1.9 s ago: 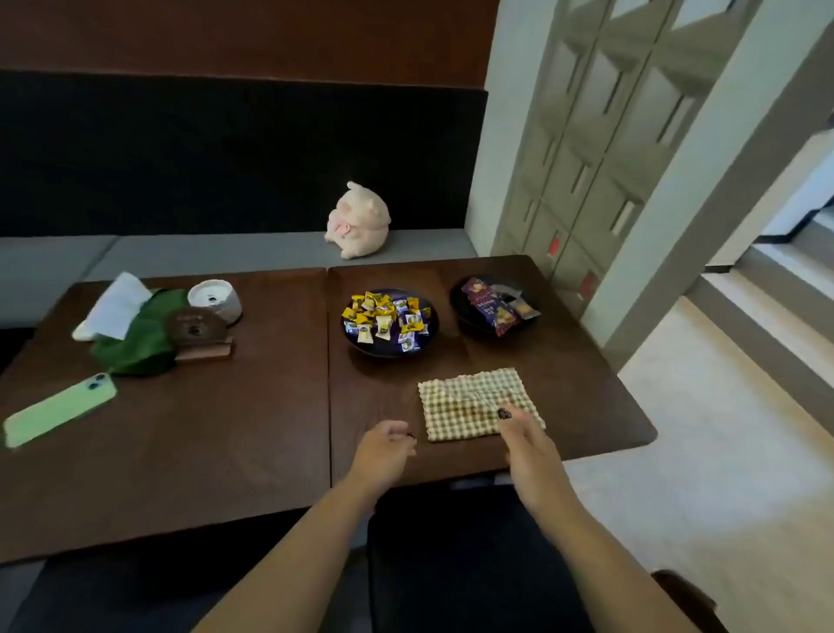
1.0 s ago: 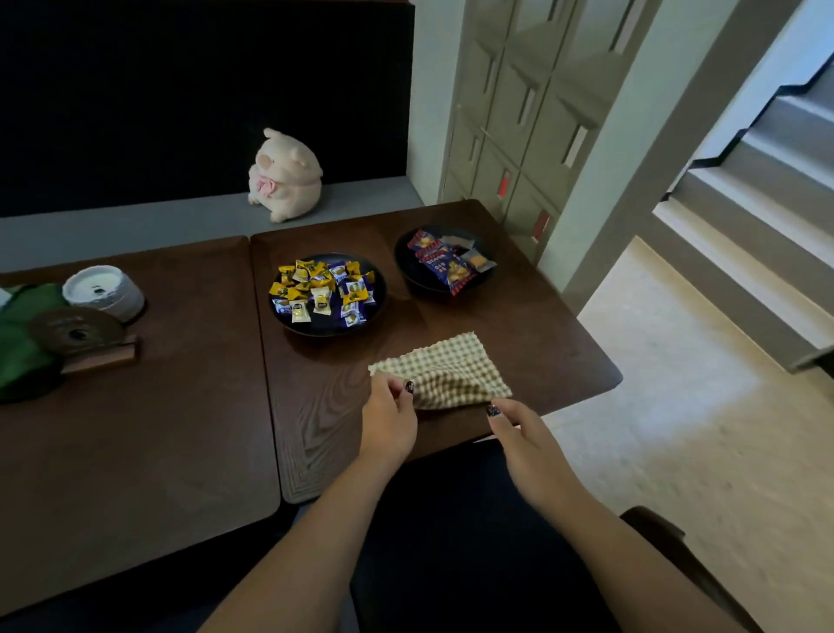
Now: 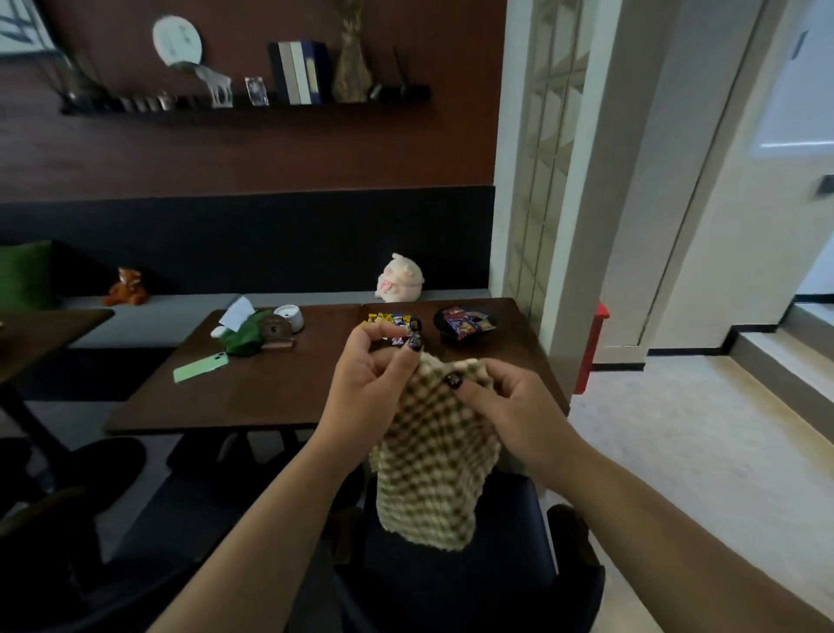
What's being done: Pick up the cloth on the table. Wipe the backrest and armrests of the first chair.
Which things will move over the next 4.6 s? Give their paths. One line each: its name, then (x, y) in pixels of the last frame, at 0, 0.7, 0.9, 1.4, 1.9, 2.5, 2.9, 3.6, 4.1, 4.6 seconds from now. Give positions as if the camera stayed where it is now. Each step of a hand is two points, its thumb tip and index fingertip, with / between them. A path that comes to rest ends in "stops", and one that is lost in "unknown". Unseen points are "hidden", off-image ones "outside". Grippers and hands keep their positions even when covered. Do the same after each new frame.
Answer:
checkered cloth: (437, 450) outside outside outside outside outside outside hidden outside outside
left hand: (414, 344)/(408, 335) outside outside/(337, 628) outside/(374, 583) (249, 379)/(259, 454) (184, 444)/(175, 407) outside/(224, 540) outside outside (599, 627)/(583, 592)
right hand: (449, 382)/(440, 380) outside outside outside/(696, 601) (816, 559)/(786, 471) outside (784, 545)/(779, 551) outside outside outside/(710, 628)

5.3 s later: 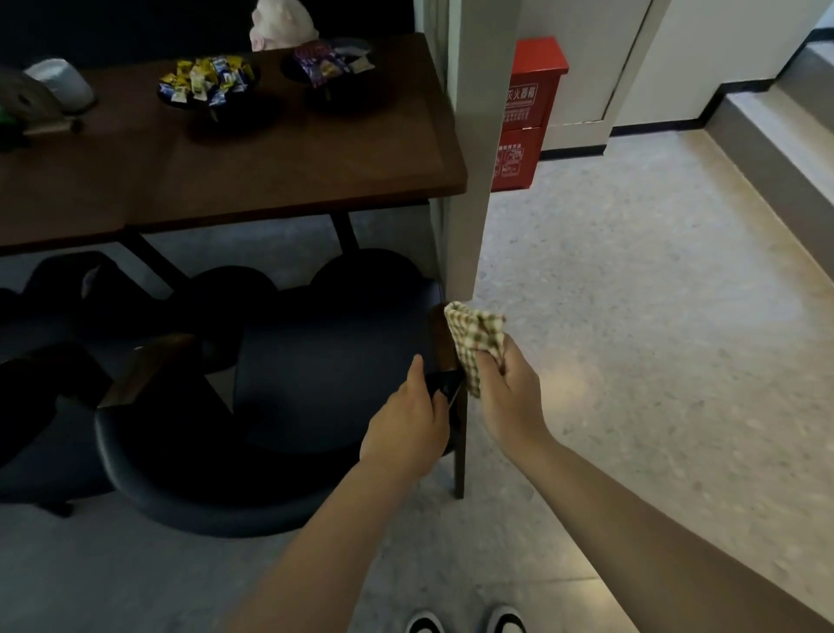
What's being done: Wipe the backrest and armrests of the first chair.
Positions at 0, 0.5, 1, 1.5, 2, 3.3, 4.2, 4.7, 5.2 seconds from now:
checkered cloth: (474, 339) (435, 334) (434, 310) (432, 317) (467, 349) (419, 405) (387, 450) (360, 477) (288, 498)
left hand: (439, 386)/(416, 350) (452, 389)/(432, 378) (465, 389)/(430, 412) (464, 392)/(433, 417) (453, 410)/(431, 423) (419, 468)/(374, 450) (293, 493)/(281, 467) (269, 486)/(296, 472) (160, 482)/(196, 466)
right hand: (480, 348)/(472, 327) (448, 341)/(431, 324) (441, 305)/(436, 324) (439, 313)/(433, 331) (464, 362)/(448, 345) (431, 414)/(415, 394) (384, 470)/(386, 434) (372, 495)/(366, 447) unknown

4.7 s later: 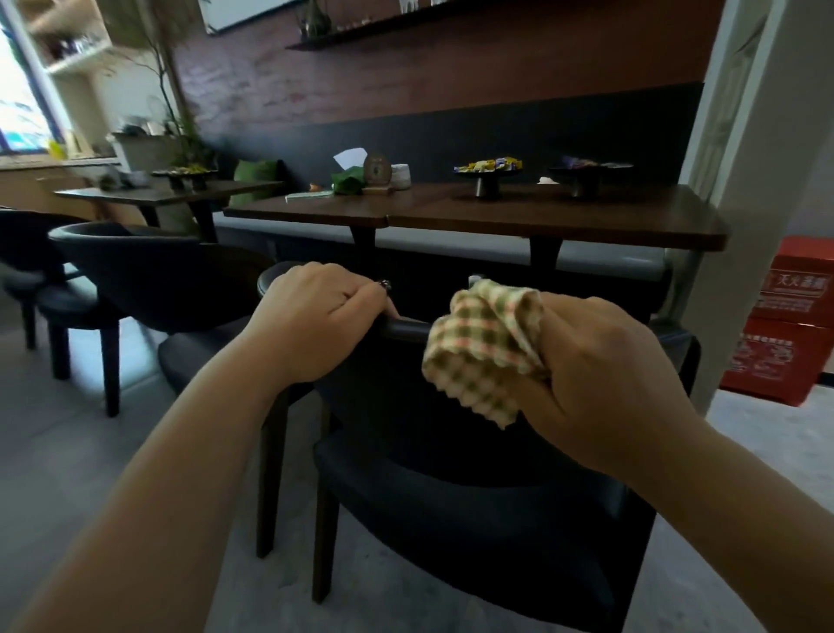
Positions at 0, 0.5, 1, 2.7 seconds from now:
checkered cloth: (480, 347) (382, 330) (302, 315) (255, 273)
left hand: (378, 280)/(403, 327) (298, 243)/(324, 283) (275, 259)/(304, 301) (311, 263)/(333, 268)

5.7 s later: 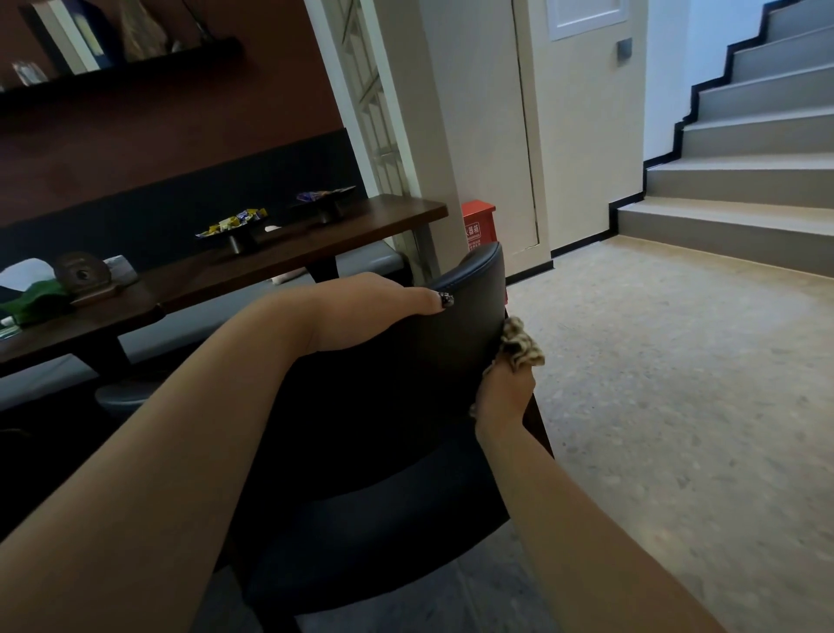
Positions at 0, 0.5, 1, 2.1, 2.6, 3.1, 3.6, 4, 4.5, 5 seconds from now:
checkered cloth: (519, 346) (522, 303) (527, 255) (468, 274) (466, 285) (476, 326) (473, 354) (415, 357) (450, 437) (394, 385)
left hand: (436, 297)/(413, 321) (439, 301)/(413, 330) (431, 297)/(410, 322) (440, 291)/(414, 308) (410, 338)/(382, 306) (414, 337)/(352, 332) (409, 329)/(348, 339) (362, 293)/(342, 349) (362, 290)/(343, 352) (350, 310)/(349, 341)

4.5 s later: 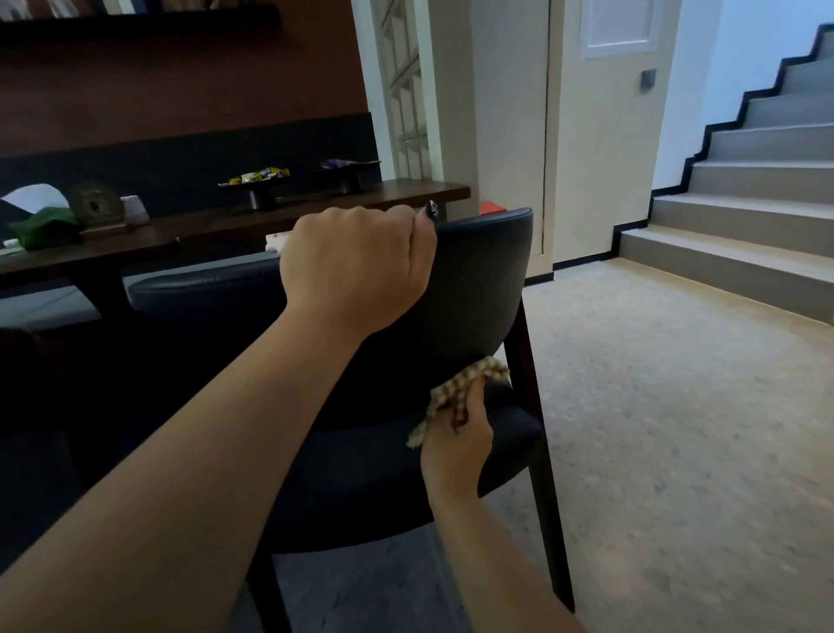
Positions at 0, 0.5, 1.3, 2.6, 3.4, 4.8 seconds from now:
checkered cloth: (460, 389) (432, 306) (422, 267) (308, 279) (288, 334) (206, 280)
left hand: (421, 204)/(392, 263) (408, 220)/(395, 258) (278, 222)/(266, 294) (205, 275)/(187, 231) (203, 423)/(262, 429) (230, 410)/(292, 398)
right hand: (445, 407)/(475, 369) (431, 349)/(466, 292) (397, 313)/(381, 260) (321, 315)/(282, 305) (311, 363)/(281, 357) (229, 299)/(198, 280)

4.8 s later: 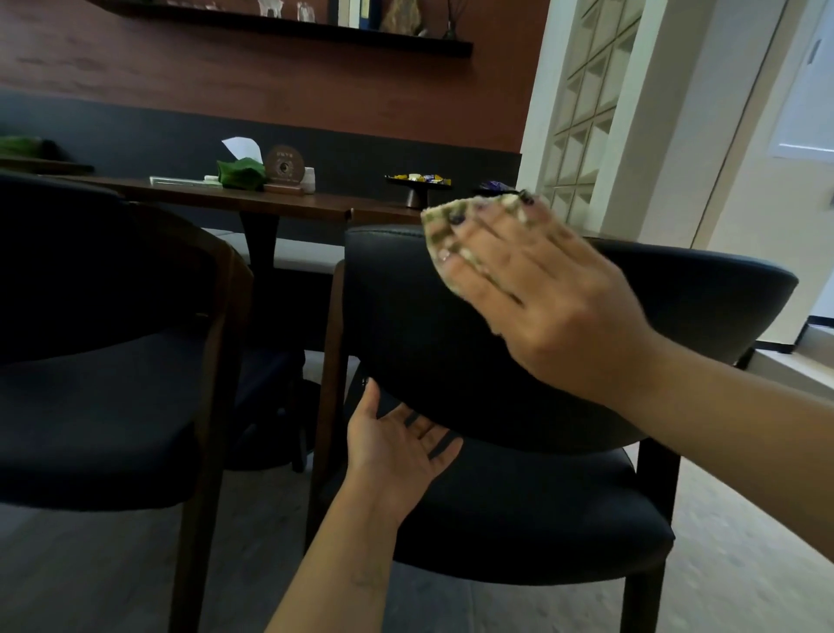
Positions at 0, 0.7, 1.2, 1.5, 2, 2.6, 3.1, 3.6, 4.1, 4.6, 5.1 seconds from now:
checkered cloth: (472, 235) (455, 406) (442, 243) (415, 378) (390, 216) (360, 308) (351, 274) (409, 217) (398, 212) (630, 240) (787, 271)
left hand: (380, 376)/(431, 388) (355, 386)/(433, 399) (350, 379)/(421, 386) (341, 373)/(419, 384) (320, 371)/(400, 381) (304, 377)/(382, 374) (308, 391)/(385, 382) (367, 375)/(395, 367) (405, 305)/(356, 294) (603, 246)/(580, 224) (669, 227)/(643, 265)
right hand: (487, 261)/(462, 233) (454, 455)/(430, 425) (407, 279)/(392, 255) (404, 417)/(385, 388) (345, 234)/(350, 213) (339, 360)/(334, 342) (325, 327)/(325, 320) (342, 241)/(345, 235) (401, 214)/(394, 209) (649, 236)/(623, 235) (831, 260)/(774, 263)

